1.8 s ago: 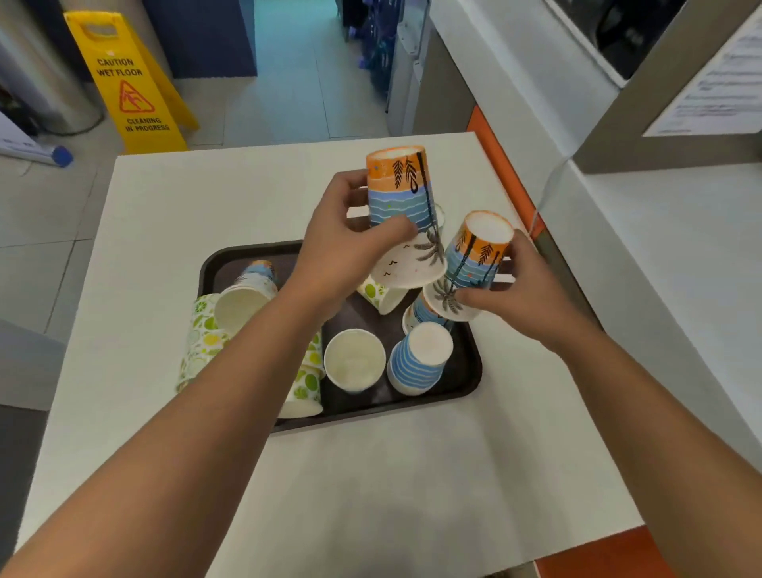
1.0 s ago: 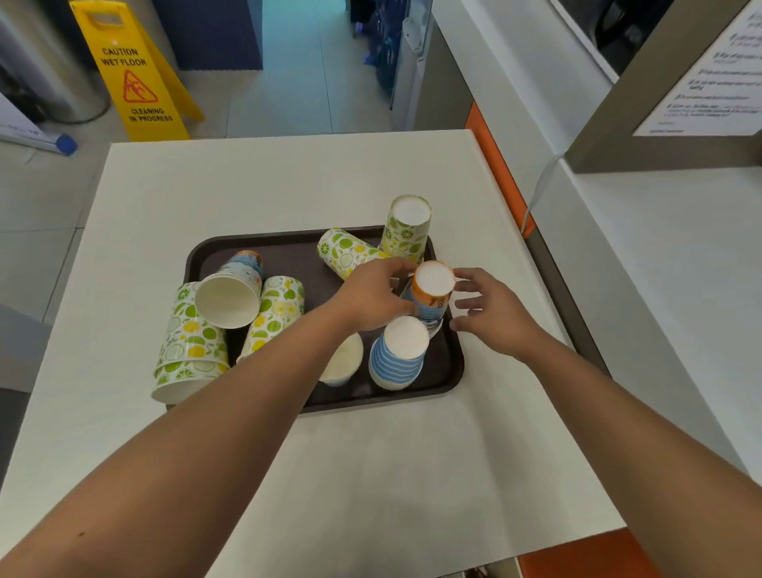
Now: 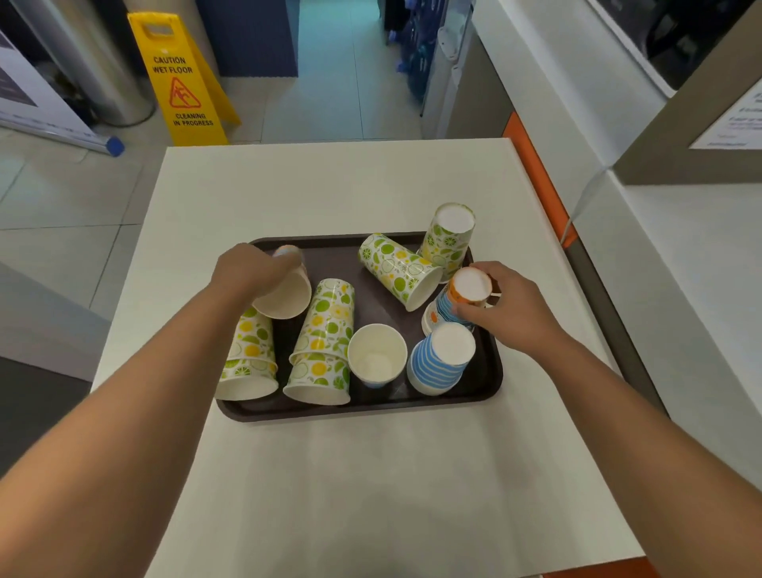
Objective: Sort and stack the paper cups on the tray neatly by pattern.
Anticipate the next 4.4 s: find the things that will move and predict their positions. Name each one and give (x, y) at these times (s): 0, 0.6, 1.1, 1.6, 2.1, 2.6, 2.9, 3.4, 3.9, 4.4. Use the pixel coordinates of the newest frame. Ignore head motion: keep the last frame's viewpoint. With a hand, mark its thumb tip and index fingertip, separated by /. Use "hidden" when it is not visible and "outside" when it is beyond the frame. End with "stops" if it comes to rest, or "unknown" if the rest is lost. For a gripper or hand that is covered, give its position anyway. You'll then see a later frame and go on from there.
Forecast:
orange and blue beach-pattern paper cups: (283, 285) (465, 219) (497, 239) (470, 272) (472, 293) (461, 294) stops
nested green citrus-pattern paper cups: (323, 341) (323, 341) (323, 341) (323, 341) (323, 341) (323, 341) (292, 364) (280, 307) (325, 224) (381, 124)
green citrus-pattern paper cup: (399, 271) (399, 271) (399, 271) (399, 271) (399, 271) (399, 271) (399, 271) (367, 271) (431, 142) (457, 197)
left hand: (296, 255)/(268, 271) (461, 240)/(449, 229) (484, 282)/(457, 224) (463, 312)/(448, 250) (438, 311)/(451, 284) (327, 276)/(313, 258) (343, 330)/(301, 310) (326, 277)/(302, 301) (327, 200)/(336, 219) (387, 118)/(377, 142)
right hand: (453, 308)/(466, 266) (461, 317)/(479, 277) (469, 316)/(476, 284) (477, 321)/(480, 295) (474, 319)/(481, 274) (499, 258)/(490, 225) (378, 258)/(383, 235) (375, 291)/(399, 247) (438, 145)/(480, 142) (443, 249)/(473, 195)

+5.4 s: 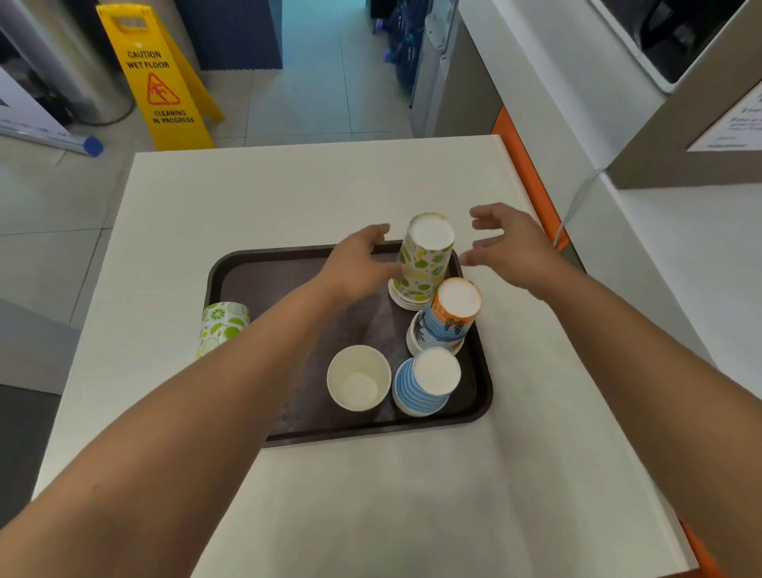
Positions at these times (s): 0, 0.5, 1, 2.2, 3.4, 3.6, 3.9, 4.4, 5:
nested green citrus-pattern paper cups: (223, 327) (223, 327) (223, 327) (223, 327) (261, 379) (274, 362) (295, 245) (398, 155) (430, 244)
blue zigzag paper cups: (358, 378) (358, 378) (357, 367) (457, 385) (452, 372) stops
left hand: (404, 270)/(386, 226) (322, 433)/(325, 353) (369, 406)/(353, 357) (491, 394)/(470, 335) (278, 375)/(254, 384) (281, 347)/(276, 360) (297, 225)/(298, 242) (423, 155)/(381, 158) (447, 274)/(421, 221)
right hand: (458, 262)/(469, 212) (438, 420)/(452, 358) (421, 401)/(452, 352) (464, 390)/(494, 337) (309, 384)/(314, 365) (321, 348)/(330, 326) (421, 224)/(440, 195) (431, 269)/(430, 236) (469, 264)/(460, 232)

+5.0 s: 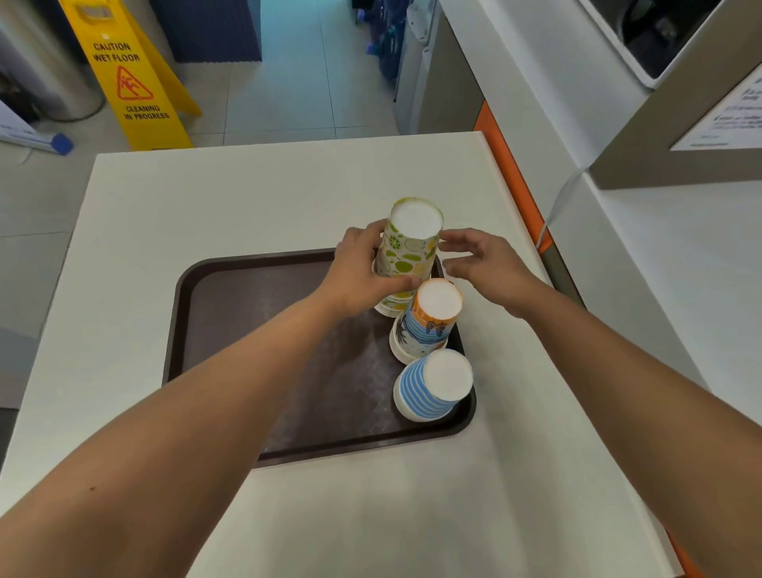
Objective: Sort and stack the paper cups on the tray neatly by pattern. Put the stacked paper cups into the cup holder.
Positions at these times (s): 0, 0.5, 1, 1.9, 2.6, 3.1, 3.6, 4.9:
orange and blue beach-pattern paper cups: (427, 318) (427, 318) (427, 318) (421, 326) (422, 328) (492, 305) outside outside
blue zigzag paper cups: (432, 385) (432, 385) (432, 385) (356, 361) (356, 352) (384, 308) outside outside
left hand: (426, 283)/(399, 226) (399, 289)/(394, 239) (362, 328)/(371, 295) (377, 384)/(347, 336) (376, 381)/(346, 330) (409, 344)/(386, 293) outside outside
right hand: (450, 270)/(440, 236) (443, 261)/(434, 228) (493, 322)/(479, 295) (397, 342)/(431, 298) (394, 352)/(422, 313) (451, 323)/(490, 291) outside outside

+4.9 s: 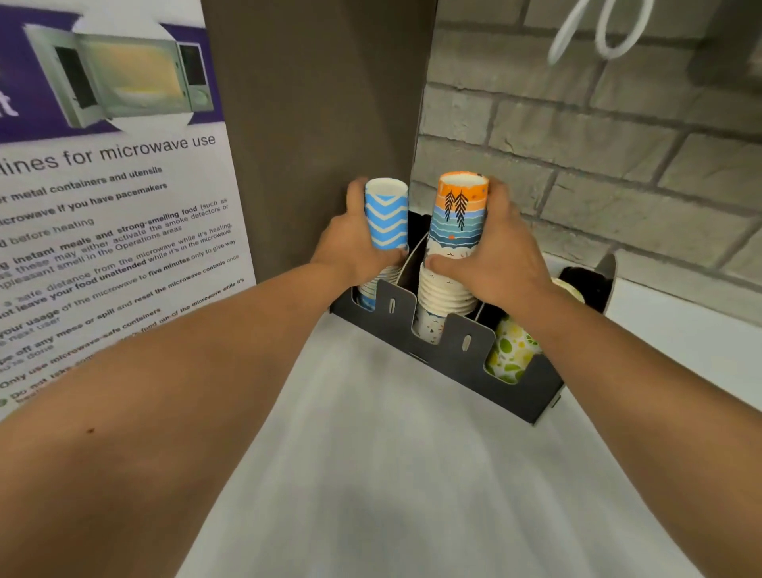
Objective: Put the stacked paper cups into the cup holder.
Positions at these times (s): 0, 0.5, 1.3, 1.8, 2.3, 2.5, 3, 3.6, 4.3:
orange and blue beach-pattern paper cups: (455, 238) (444, 270) stops
nested green citrus-pattern paper cups: outside outside outside outside outside outside hidden (114, 486) (586, 194)
blue zigzag paper cups: (385, 229) (385, 243) (383, 253) stops
left hand: (405, 253)/(370, 192) (397, 262)/(372, 234) outside unknown
right hand: (421, 264)/(471, 192) (421, 279)/(469, 216) outside/(97, 456) unknown

